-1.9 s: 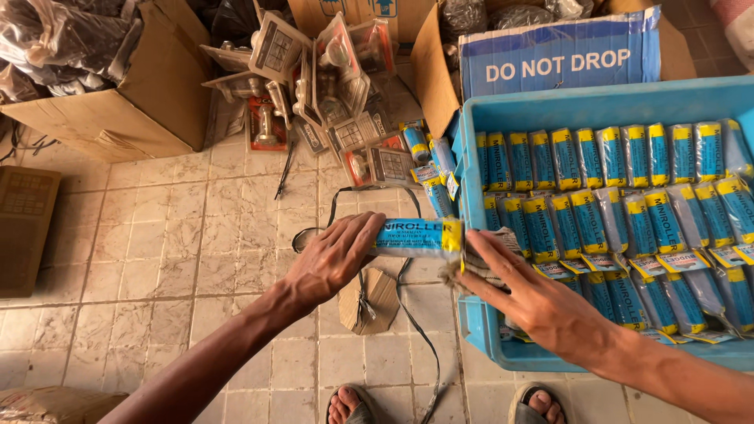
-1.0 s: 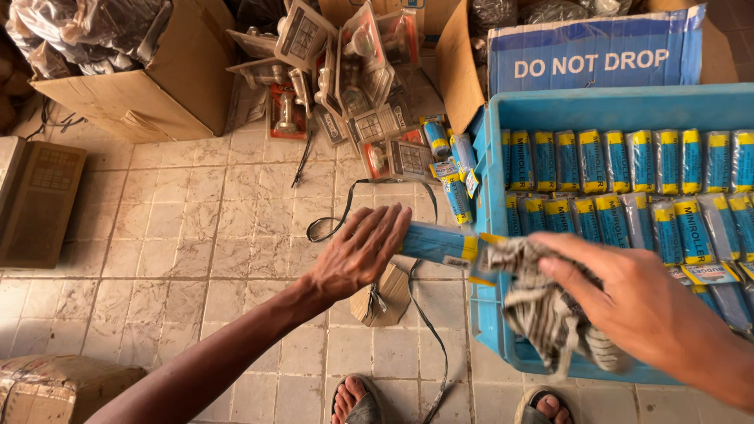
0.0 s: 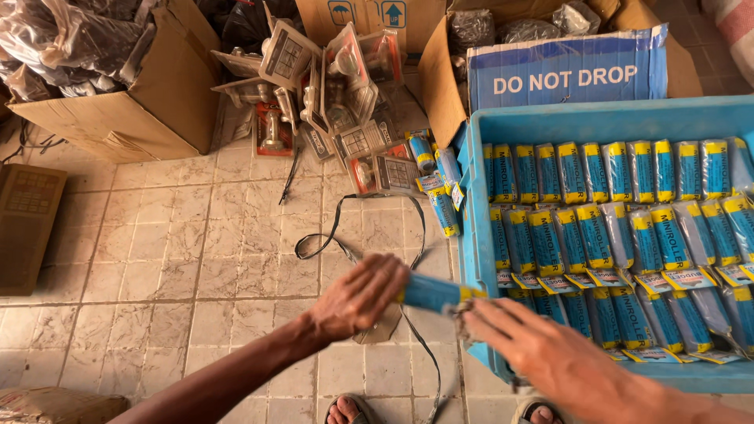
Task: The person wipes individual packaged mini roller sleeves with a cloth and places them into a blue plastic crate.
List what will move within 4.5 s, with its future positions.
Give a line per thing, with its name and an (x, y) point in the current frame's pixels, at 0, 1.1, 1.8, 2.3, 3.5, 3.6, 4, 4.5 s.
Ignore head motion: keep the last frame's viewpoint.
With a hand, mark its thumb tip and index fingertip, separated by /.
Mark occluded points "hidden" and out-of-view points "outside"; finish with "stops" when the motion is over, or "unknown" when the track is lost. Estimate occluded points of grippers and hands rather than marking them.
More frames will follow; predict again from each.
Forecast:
checked cloth: (477, 327) (451, 287) (505, 324) (505, 341) stops
packaged mini roller sleeve: (429, 293) (430, 298) (435, 260) (534, 277) outside outside outside outside
left hand: (397, 289)/(404, 273) (408, 283)/(420, 272) (383, 256)/(389, 233) (483, 284)/(492, 253) (718, 217)/outside (716, 222)/outside (722, 258)/(737, 226) (721, 257)/(747, 232)
right hand: (528, 345)/(462, 316) (517, 299)/(452, 286) (494, 353)/(455, 333) (557, 315)/(522, 288) (753, 259)/outside (741, 263)/(752, 226) (721, 276)/(725, 234) (708, 282)/(734, 244)

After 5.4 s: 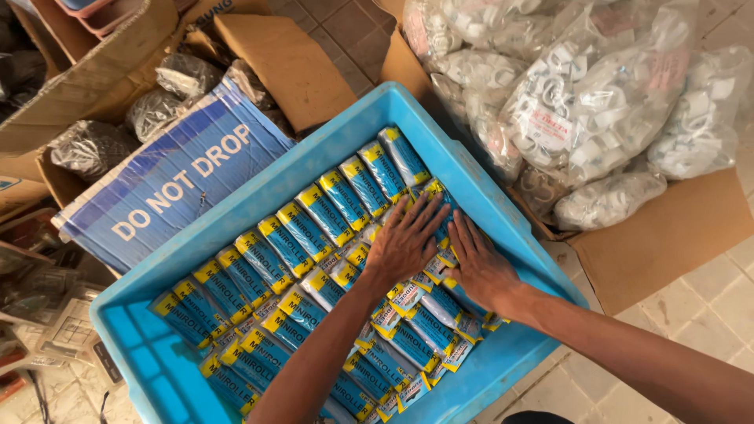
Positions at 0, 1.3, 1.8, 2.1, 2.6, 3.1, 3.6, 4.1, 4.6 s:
packaged mini roller sleeve: (443, 212) hidden (374, 250) hidden hidden hidden hidden hidden hidden
packaged mini roller sleeve: (189, 350) (189, 350) (189, 350) (194, 343) (165, 385) outside outside outside outside
left hand: (438, 243)/(449, 208) outside (219, 344)/(215, 323) (228, 335)/(223, 319) (191, 371)/(194, 356) outside outside outside outside
right hand: (443, 267)/(448, 226) outside outside/(217, 395) (245, 354)/(240, 331) (213, 371)/(226, 351) outside outside outside outside

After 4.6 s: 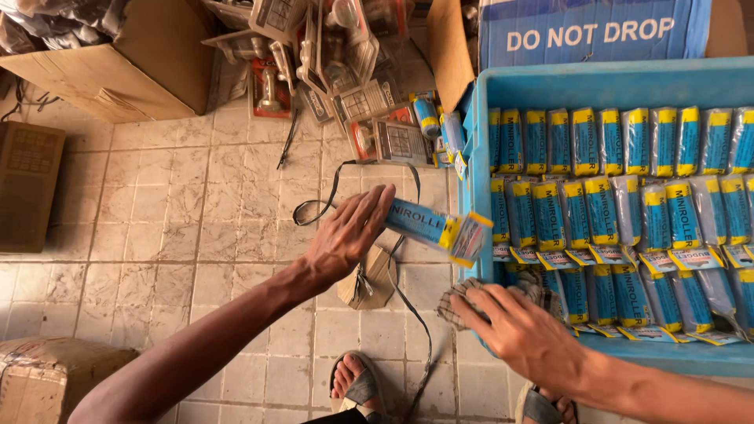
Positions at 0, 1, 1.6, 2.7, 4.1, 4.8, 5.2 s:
checked cloth: (485, 302) (418, 264) (463, 274) (486, 256) (445, 271) (522, 299) (521, 171)
packaged mini roller sleeve: (424, 224) (402, 286) (386, 250) (384, 220) hidden (428, 245) (444, 256)
left hand: (374, 217)/(387, 192) (369, 258)/(384, 239) (359, 230)/(368, 216) (349, 213)/(351, 188) (397, 258)/(407, 244) (379, 240)/(393, 219) (409, 247)/(419, 226)
right hand: (485, 321)/(454, 299) (429, 270)/(388, 248) (486, 302)/(428, 289) (493, 288)/(443, 277) (459, 290)/(407, 266) (547, 285)/(494, 260) (488, 173)/(465, 149)

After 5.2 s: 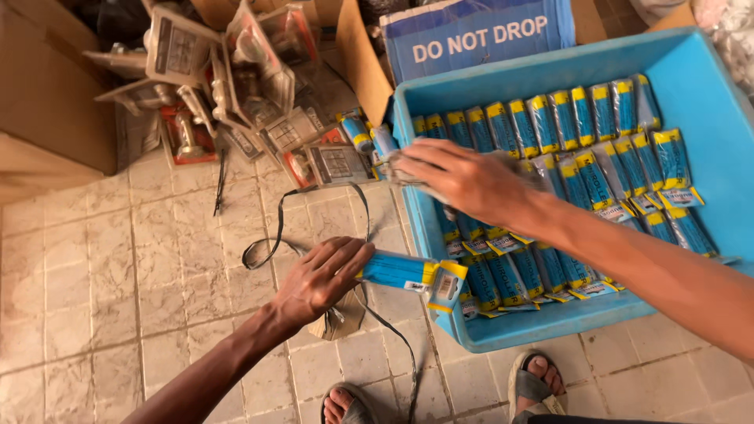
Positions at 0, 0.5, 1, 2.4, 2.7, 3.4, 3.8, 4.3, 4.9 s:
checked cloth: (454, 174) (435, 187) (435, 187) (435, 187) (435, 187) (437, 229) (441, 287) (434, 290) (434, 290)
packaged mini roller sleeve: (403, 273) (429, 260) (481, 260) (470, 288) (466, 293) stops
left hand: (368, 272)/(373, 248) (400, 259)/(407, 226) (443, 222)/(478, 216) (470, 276)/(463, 259) (434, 286)/(422, 284) (362, 261)/(359, 265) (405, 280)/(411, 245) (359, 164)/(363, 140) (365, 152)/(370, 126)
right hand: (425, 183)/(398, 165) (444, 286)/(426, 239) (494, 278)/(471, 234) (496, 289)/(466, 287) (484, 284)/(473, 281) (440, 250)/(411, 232) (437, 310)/(419, 265) (380, 175)/(371, 157) (370, 144)/(369, 138)

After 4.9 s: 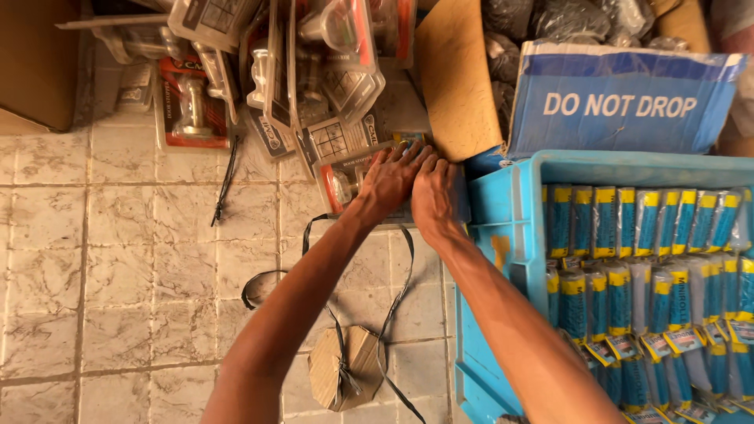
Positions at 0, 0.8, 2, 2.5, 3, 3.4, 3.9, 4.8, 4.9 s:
checked cloth: outside outside outside outside (533, 391) outside outside outside outside
packaged mini roller sleeve: (412, 153) (411, 156) (500, 372) outside (482, 374) (480, 421) (493, 423) (459, 416) (459, 412)
left hand: (415, 177)/(429, 148) (403, 194)/(411, 165) (480, 348)/(474, 271) (505, 422)/(530, 388) (395, 334)/(426, 335) (408, 374)/(446, 360) (424, 372)/(455, 364) (394, 372)/(427, 379) outside/(436, 394)
right hand: (428, 172)/(428, 166) (415, 181)/(421, 168) (464, 362)/(463, 272) (527, 399)/(495, 327) outside/(478, 419) outside outside/(565, 419) (553, 418)/(527, 416) outside

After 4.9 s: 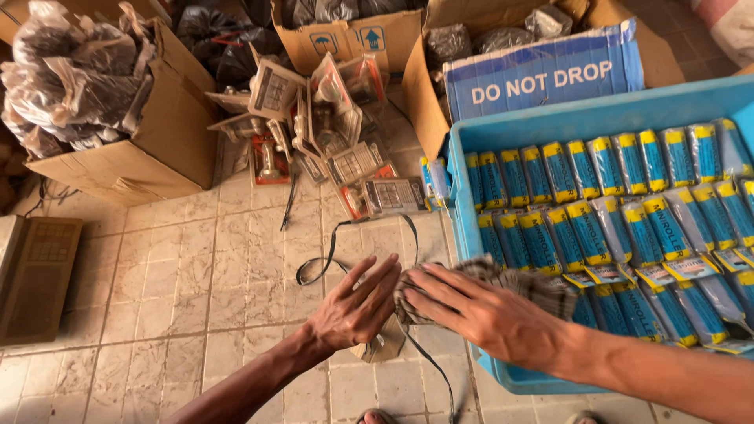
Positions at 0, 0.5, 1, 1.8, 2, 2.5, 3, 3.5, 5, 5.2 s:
checked cloth: (489, 289) (463, 269) (477, 287) (478, 281) (496, 287) (477, 275) (557, 233) (479, 217) stops
packaged mini roller sleeve: (409, 284) (405, 265) (413, 263) (416, 283) (417, 288) (424, 287) (412, 273) (443, 299) (533, 322) (530, 326)
left hand: (394, 297)/(399, 281) (376, 263)/(383, 253) (386, 278)/(386, 243) (401, 295)/(405, 280) (377, 288)/(386, 272) (378, 282)/(393, 270) (372, 281)/(375, 258) (403, 299)/(409, 278) (516, 287)/(524, 282) (514, 298)/(518, 290)
right hand: (457, 310)/(409, 293) (484, 290)/(436, 277) (478, 297)/(457, 269) (450, 312)/(397, 291) (510, 291)/(458, 278) (502, 284)/(470, 258) (579, 211)/(517, 187) (461, 255)/(441, 227) (558, 342)/(539, 296) (557, 333)/(531, 303)

